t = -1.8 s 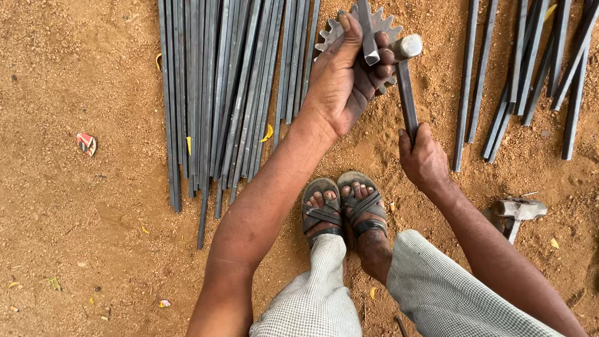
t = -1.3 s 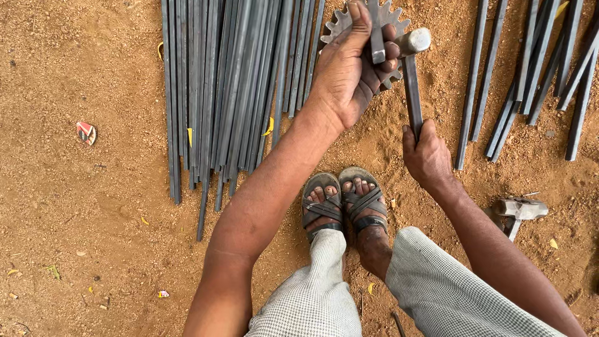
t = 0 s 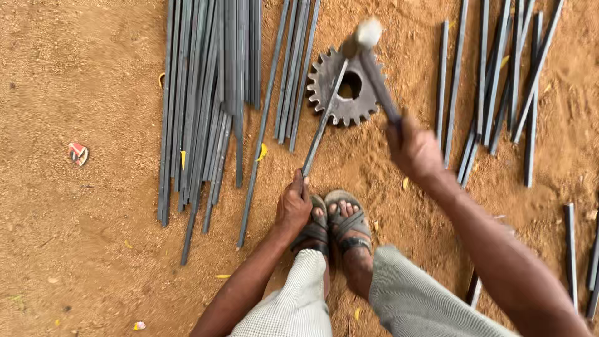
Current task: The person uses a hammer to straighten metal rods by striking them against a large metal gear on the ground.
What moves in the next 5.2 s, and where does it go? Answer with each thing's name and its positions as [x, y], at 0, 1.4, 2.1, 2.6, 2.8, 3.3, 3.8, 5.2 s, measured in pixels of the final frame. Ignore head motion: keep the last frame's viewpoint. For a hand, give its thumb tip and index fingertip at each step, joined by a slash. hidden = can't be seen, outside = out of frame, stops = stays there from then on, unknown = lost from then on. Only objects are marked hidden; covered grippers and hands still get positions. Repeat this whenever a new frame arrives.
hammer with dark metal handle: [377, 80] [389, 108] [393, 129] [393, 134] [394, 133] [393, 123] [490, 101] [389, 138]
short square steel rod: [325, 117] [332, 128] [372, 75] [376, 78] [376, 79] [358, 87] [345, 93] [369, 82]
left hand: [306, 185]/[299, 171] [306, 204]/[298, 190] [362, 84]/[386, 95] [360, 70]/[384, 91] [360, 71]/[389, 91] [349, 111]/[361, 117] [312, 159]/[309, 145] [355, 77]/[383, 86]
right hand: [389, 123]/[394, 130] [400, 148]/[404, 157] [392, 163]/[397, 173] [391, 164]/[400, 172] [391, 165]/[400, 173] [392, 163]/[400, 173] [431, 143]/[427, 150] [388, 165]/[396, 173]

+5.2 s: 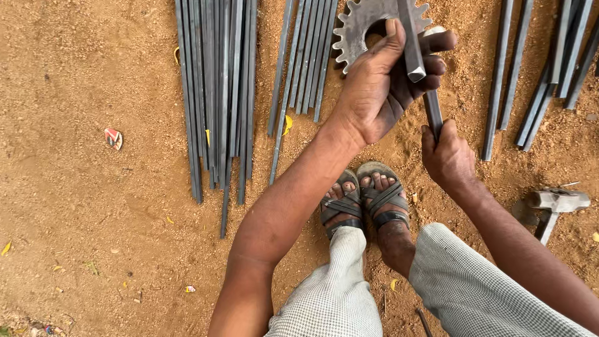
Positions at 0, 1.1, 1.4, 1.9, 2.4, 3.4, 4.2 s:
hammer with dark metal handle: [431, 98] [428, 85] [439, 65] [422, 61] [430, 76] [438, 77] [433, 77]
short square steel rod: [409, 33] [373, 73] [370, 96] [368, 99] [384, 57] [396, 34] [374, 54]
left hand: [390, 27]/[428, 36] [344, 160]/[348, 171] [343, 172]/[349, 181] [342, 169]/[347, 191] [370, 128]/[385, 123] [378, 15]/[422, 33] [350, 114]/[363, 126]
right hand: [430, 130]/[440, 139] [428, 129]/[437, 139] [438, 123]/[445, 134] [442, 98]/[447, 111] [432, 121]/[440, 131] [436, 120]/[445, 127] [433, 122]/[440, 131]

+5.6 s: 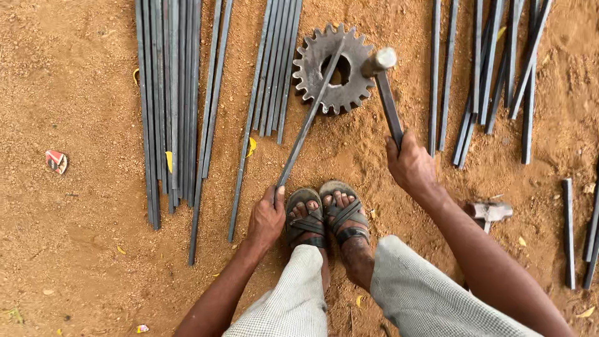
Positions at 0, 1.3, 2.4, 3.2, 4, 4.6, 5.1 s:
short square steel rod: [312, 112] [354, 66] [331, 83] [351, 68] [359, 81] [358, 83] [330, 88]
left hand: [281, 192]/[279, 197] [340, 58]/[380, 61] [310, 135]/[317, 155] [337, 72]/[362, 89] [341, 66]/[369, 80] [343, 66]/[370, 79] [309, 131]/[320, 148]

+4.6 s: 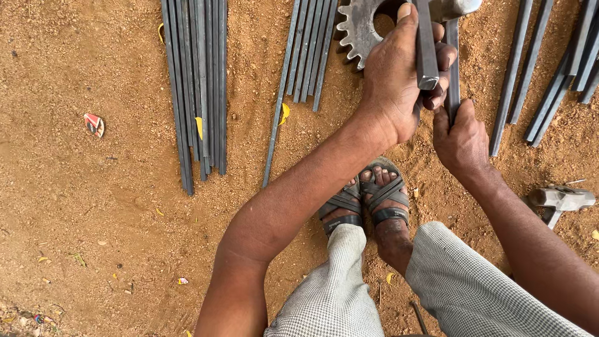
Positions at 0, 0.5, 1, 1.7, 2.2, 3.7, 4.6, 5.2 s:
hammer with dark metal handle: [453, 61] [448, 55] [499, 24] [439, 63] [445, 72] [457, 22] outside [443, 62]
short square steel rod: [425, 37] [382, 43] [374, 53] [405, 46] [429, 27] [366, 74] [362, 92] [384, 58]
left hand: [408, 13]/[442, 32] [351, 98]/[362, 118] [340, 133]/[340, 132] [388, 76]/[419, 74] [408, 11]/[452, 9] [335, 169]/[329, 148] [329, 183]/[325, 165] [358, 157]/[362, 151]
right hand: [441, 111]/[454, 118] [442, 110]/[453, 123] [457, 89]/[464, 92] [439, 114]/[445, 125] [439, 114]/[447, 124] [453, 92]/[462, 107] [490, 66]/[497, 78] [444, 110]/[447, 119]

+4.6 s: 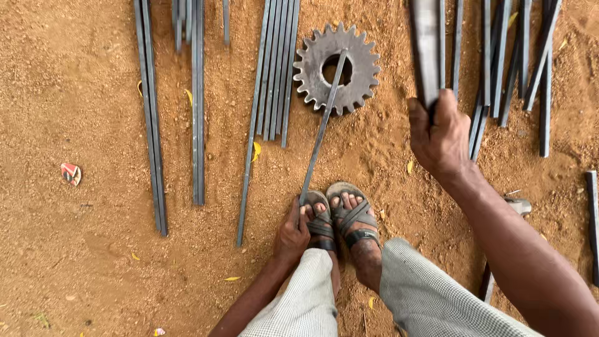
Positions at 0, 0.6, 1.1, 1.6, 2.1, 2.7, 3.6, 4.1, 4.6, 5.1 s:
hammer with dark metal handle: [426, 47] [386, 101] [383, 99] [387, 106] [388, 105] [387, 104] [361, 70] [363, 65] [374, 71] [379, 101]
short square steel rod: [323, 128] [337, 100] [358, 70] [358, 69] [354, 72] [345, 80] [328, 101] [328, 109] [328, 118] [350, 74]
left hand: [302, 212]/[297, 195] [325, 185]/[329, 179] [347, 83]/[372, 71] [341, 68]/[372, 60] [339, 68]/[370, 61] [333, 77]/[361, 69] [316, 158]/[321, 164] [312, 174]/[318, 179] [310, 195]/[318, 204] [339, 107]/[362, 97]
right hand: [416, 102]/[424, 111] [393, 139]/[398, 147] [390, 140]/[396, 148] [389, 140]/[397, 149] [388, 140]/[398, 148] [387, 141]/[398, 148] [379, 122]/[390, 131] [386, 116]/[393, 125] [386, 123]/[395, 135] [388, 142]/[394, 152]

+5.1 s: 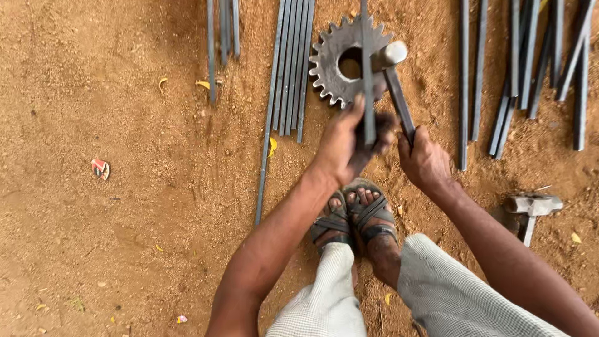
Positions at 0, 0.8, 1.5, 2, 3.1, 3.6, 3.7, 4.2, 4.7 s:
hammer with dark metal handle: [397, 94] [404, 110] [400, 93] [457, 64] [405, 105] [405, 102] [403, 97] [399, 94] [518, 58]
short square steel rod: [367, 67] [373, 64] [359, 83] [351, 83] [365, 64] [357, 67] [353, 76] [344, 120] [347, 116]
left hand: [355, 101]/[379, 91] [351, 54]/[386, 45] [348, 92]/[372, 94] [331, 157]/[331, 149] [349, 65]/[388, 59] [337, 63]/[376, 59] [345, 77]/[373, 79] [323, 194]/[330, 202] [324, 191]/[338, 209]
right hand: [406, 136]/[412, 146] [404, 136]/[413, 144] [404, 135]/[414, 145] [429, 124]/[437, 126] [407, 141]/[416, 149] [407, 141]/[416, 149] [407, 142]/[416, 150] [402, 141]/[413, 151] [451, 122]/[450, 123]

